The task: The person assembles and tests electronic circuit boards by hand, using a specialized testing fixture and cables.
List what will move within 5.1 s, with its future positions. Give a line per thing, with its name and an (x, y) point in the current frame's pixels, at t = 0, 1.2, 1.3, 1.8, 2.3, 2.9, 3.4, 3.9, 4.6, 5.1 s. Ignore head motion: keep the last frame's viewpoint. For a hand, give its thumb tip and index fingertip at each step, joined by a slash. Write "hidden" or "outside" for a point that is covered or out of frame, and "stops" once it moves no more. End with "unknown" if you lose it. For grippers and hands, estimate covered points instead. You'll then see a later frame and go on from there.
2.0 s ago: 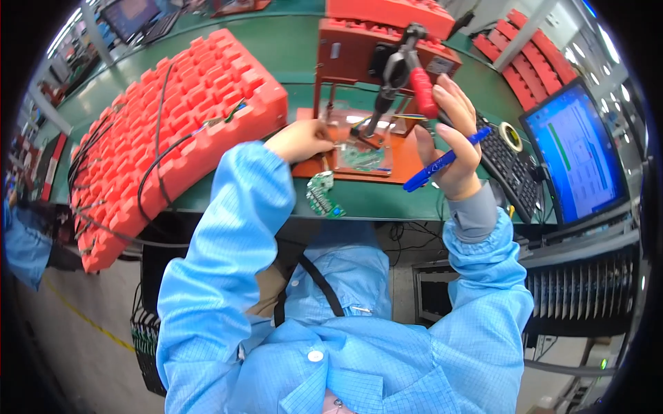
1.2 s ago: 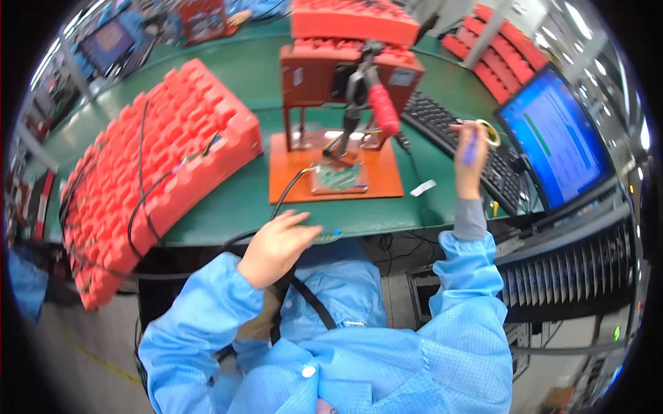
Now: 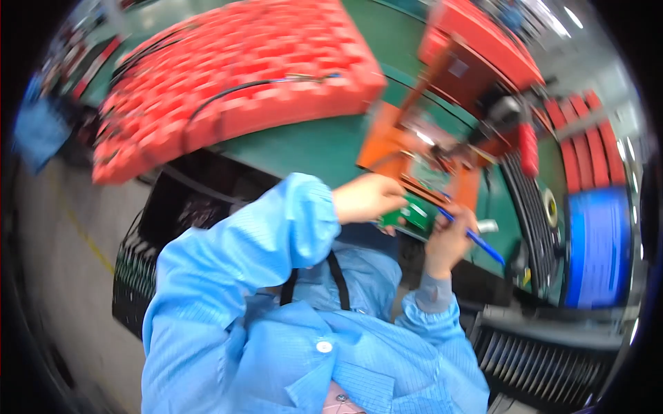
blue marker pen: (471, 235) (197, 265) (196, 260) (192, 258) (193, 263) (138, 299) (151, 230) (189, 241) (210, 203) (253, 235)
green circuit board with black cable: (406, 213) (146, 310) (159, 315) (180, 321) (183, 317) (183, 317) (183, 317) hidden hidden hidden
left hand: (406, 204)/(405, 208) (140, 318)/(136, 317) (155, 321)/(151, 319) (185, 325)/(178, 321) (196, 318)/(170, 316) (199, 311)/(171, 310) (195, 313)/(168, 312) (165, 291)/(146, 278) (127, 164)/(136, 143) (172, 226)/(175, 217)
right hand: (462, 207)/(450, 212) (189, 274)/(186, 269) (192, 269)/(189, 265) (184, 259)/(182, 255) (188, 256)/(185, 256) (139, 294)/(129, 292) (148, 222)/(140, 220) (172, 238)/(174, 228) (191, 204)/(199, 194) (252, 229)/(247, 223)

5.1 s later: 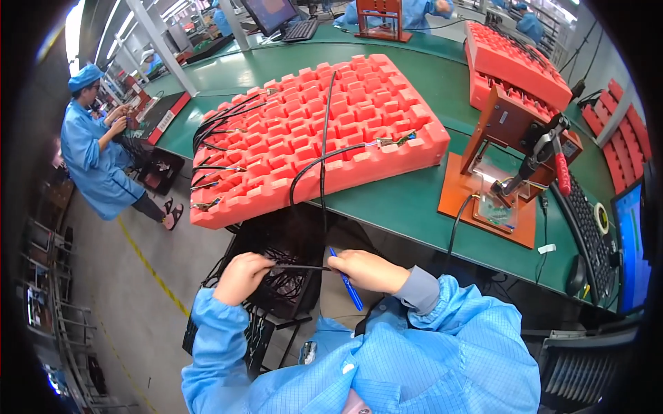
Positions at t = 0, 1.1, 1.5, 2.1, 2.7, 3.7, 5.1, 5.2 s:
blue marker pen: (345, 278) (430, 287) (510, 283) (540, 224) (567, 76) (601, 105) (565, 222) (549, 253)
green circuit board with black cable: (494, 211) (494, 211) (494, 211) (494, 211) hidden (453, 251) (455, 269) (451, 272)
green circuit board with black cable: (402, 139) (391, 80) (479, 260) (486, 233) (490, 217) (493, 215) (498, 214) (498, 214)
toggle clamp lever with red handle: (562, 172) (562, 172) (562, 172) (559, 174) (563, 77) (576, 88) (562, 176) (562, 176)
left hand: (268, 271)/(271, 263) (303, 80)/(305, 80) (442, 245)/(442, 243) (456, 221)/(457, 218) (458, 210)/(458, 209) (468, 193)/(461, 191) (436, 243)/(459, 247) (435, 242)/(459, 247)
right hand: (343, 274)/(339, 269) (421, 272)/(428, 261) (499, 263)/(511, 253) (524, 201)/(543, 198) (558, 57)/(569, 53) (580, 61)/(578, 54) (565, 216)/(571, 211) (541, 235)/(551, 228)

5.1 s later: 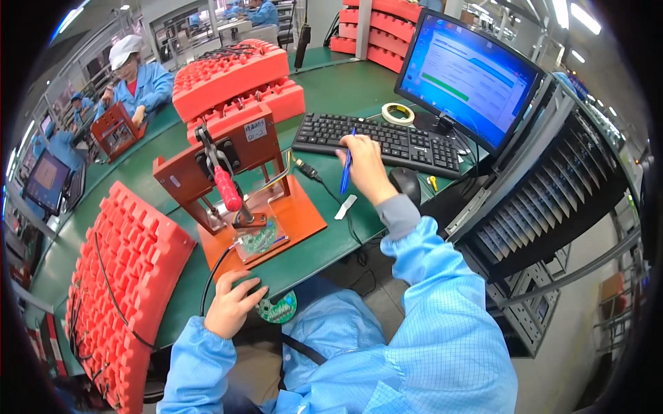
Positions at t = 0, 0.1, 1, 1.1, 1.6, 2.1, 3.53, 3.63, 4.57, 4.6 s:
blue marker pen: (347, 164) (342, 214) (326, 268) (319, 258) (314, 247) (342, 258) outside outside outside outside
green circuit board with black cable: (277, 307) (277, 312) (274, 271) (276, 271) (279, 272) (284, 256) outside outside outside outside
left hand: (247, 301)/(264, 289) (245, 301)/(264, 288) (264, 283)/(268, 283) (265, 282)/(268, 282) (267, 284)/(269, 283) (256, 284)/(260, 270) outside outside outside outside
right hand: (342, 160)/(343, 151) (321, 209)/(320, 196) (295, 256)/(282, 246) (287, 253)/(279, 249) (281, 251)/(289, 259) (303, 242)/(298, 239) outside outside outside outside

